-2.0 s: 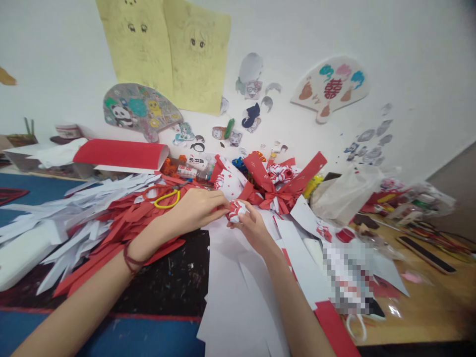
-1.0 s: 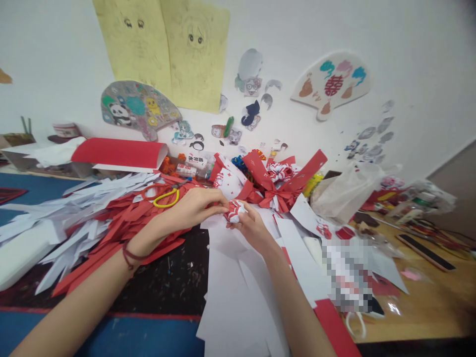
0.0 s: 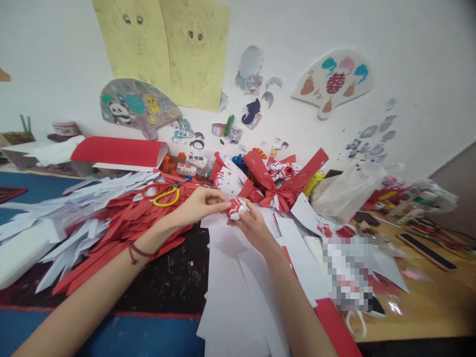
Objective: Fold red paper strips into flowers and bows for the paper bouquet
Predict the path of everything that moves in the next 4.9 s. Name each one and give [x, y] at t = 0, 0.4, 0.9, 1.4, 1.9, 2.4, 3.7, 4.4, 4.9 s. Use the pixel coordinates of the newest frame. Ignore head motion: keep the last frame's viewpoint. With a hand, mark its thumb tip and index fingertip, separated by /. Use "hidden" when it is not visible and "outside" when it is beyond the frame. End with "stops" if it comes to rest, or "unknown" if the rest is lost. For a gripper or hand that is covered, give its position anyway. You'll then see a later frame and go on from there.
right hand: [240, 211]/[236, 200] [240, 212]/[236, 200] [239, 214]/[240, 196] [234, 220]/[240, 198] [233, 219]/[241, 198] [234, 219]/[240, 198] [249, 206]/[231, 211] [244, 215]/[231, 202] [245, 207]/[230, 212]

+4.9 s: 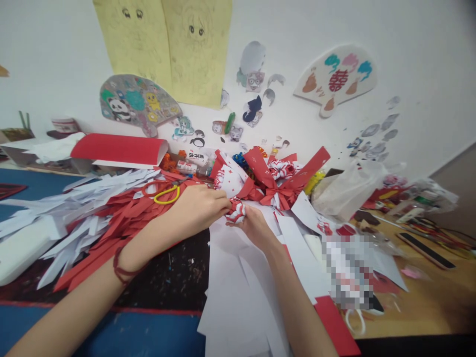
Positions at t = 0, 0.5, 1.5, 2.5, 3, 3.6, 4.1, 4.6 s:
red and white paper rose: [236, 210] [238, 214] [238, 213] [243, 202] [244, 198] [246, 199] [243, 205] [237, 202]
left hand: [230, 206]/[224, 209] [233, 212]/[232, 214] [232, 215]/[229, 217] [238, 210]/[236, 209] [234, 217]/[246, 213] [243, 207]/[241, 182] [244, 217]/[246, 193] [234, 208]/[241, 193]
right hand: [246, 205]/[232, 209] [249, 204]/[233, 212] [248, 203]/[234, 214] [240, 212]/[248, 197] [247, 208]/[252, 196] [261, 204]/[242, 197] [256, 204]/[240, 201] [244, 204]/[241, 191]

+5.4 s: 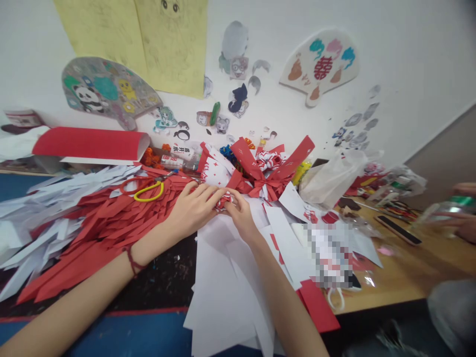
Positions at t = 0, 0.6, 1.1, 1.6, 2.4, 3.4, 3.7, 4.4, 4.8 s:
red and white paper rose: [225, 201] [219, 199] [212, 210] [210, 209] hidden [212, 209] stops
red paper strip: hidden hidden hidden hidden [202, 202] [211, 205] [211, 203] [211, 200] [218, 202]
left hand: [218, 205]/[227, 191] [216, 207]/[221, 186] [182, 219]/[191, 210] [153, 222]/[154, 217] [182, 219]/[193, 206] [205, 211]/[207, 211] [201, 216]/[206, 209] [202, 218]/[209, 206] [200, 219]/[209, 208]
right hand: [225, 203]/[223, 191] [215, 211]/[220, 184] [208, 217]/[214, 198] [203, 220]/[210, 195] [199, 210]/[194, 209] [213, 201]/[211, 217] [205, 208]/[204, 212] [213, 201]/[205, 205] [210, 207]/[206, 204]

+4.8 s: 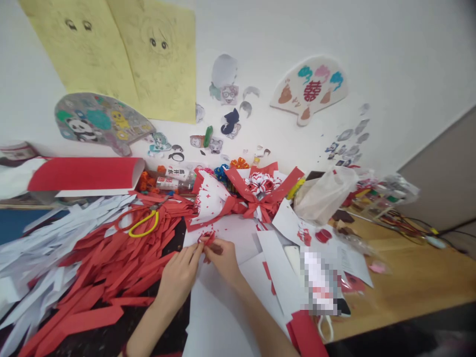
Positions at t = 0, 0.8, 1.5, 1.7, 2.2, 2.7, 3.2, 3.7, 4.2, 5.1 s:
red paper strip: [209, 241] [206, 247] [202, 253] [198, 257] [185, 269] [170, 289] [162, 298] [166, 288] [169, 280] [186, 271]
white paper strip: hidden hidden hidden hidden hidden hidden [186, 252] [189, 265] [199, 253] [182, 289]
left hand: [193, 258]/[202, 244] [200, 253]/[202, 253] [201, 256]/[203, 244] [203, 259]/[201, 249] [110, 236]/[110, 232] [96, 235]/[98, 234] [169, 266]/[168, 266] [185, 273]/[185, 271] [170, 266]/[162, 272] [185, 274]/[186, 264]
right hand: [201, 246]/[199, 241] [201, 250]/[201, 256] [207, 247]/[204, 259] [203, 250]/[203, 252] [190, 259]/[192, 261] [175, 277]/[178, 287] [186, 263]/[182, 254] [189, 263]/[192, 274] [202, 250]/[197, 252] [183, 278]/[188, 279]

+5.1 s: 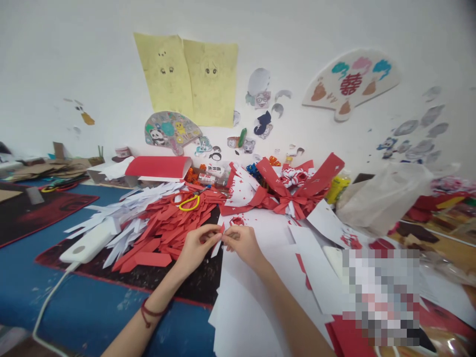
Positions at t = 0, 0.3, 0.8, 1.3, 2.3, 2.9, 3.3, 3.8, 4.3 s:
red paper strip: [222, 232] [215, 243] [215, 245] [216, 239] [230, 224] hidden hidden hidden hidden
white paper strip: [217, 246] [212, 250] [217, 248] [218, 242] [232, 228] hidden hidden hidden hidden
white paper strip: hidden hidden hidden hidden [221, 229] [222, 235] [222, 241] [224, 235] hidden
left hand: [221, 235]/[221, 230] [220, 235]/[217, 235] [220, 235]/[219, 235] [182, 213]/[185, 209] [223, 230]/[222, 233] [225, 234]/[222, 232] [223, 233]/[224, 236] [170, 213]/[173, 215] [224, 227]/[224, 223]
right hand: [219, 235]/[222, 240] [218, 235]/[219, 248] [213, 238]/[221, 245] [216, 235]/[224, 243] [224, 228]/[227, 236] [221, 232]/[228, 240] [222, 230]/[230, 237] [222, 230]/[230, 235] [228, 224]/[234, 231]

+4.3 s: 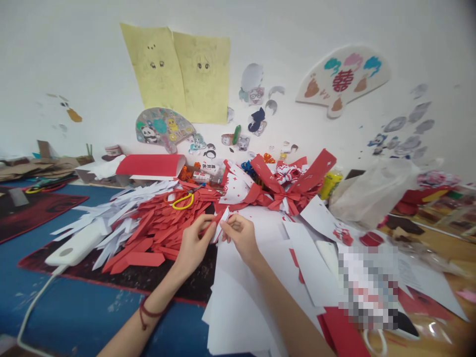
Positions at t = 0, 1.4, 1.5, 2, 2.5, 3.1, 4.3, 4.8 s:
red paper strip: hidden [219, 220] [218, 220] [222, 222] [225, 223] [223, 226] [217, 235] hidden
left hand: [217, 224]/[218, 221] [216, 225]/[217, 225] [215, 226]/[217, 224] [215, 232]/[218, 226] [215, 235]/[223, 225] [218, 232]/[217, 233] [158, 185]/[156, 186] [220, 222]/[220, 224]

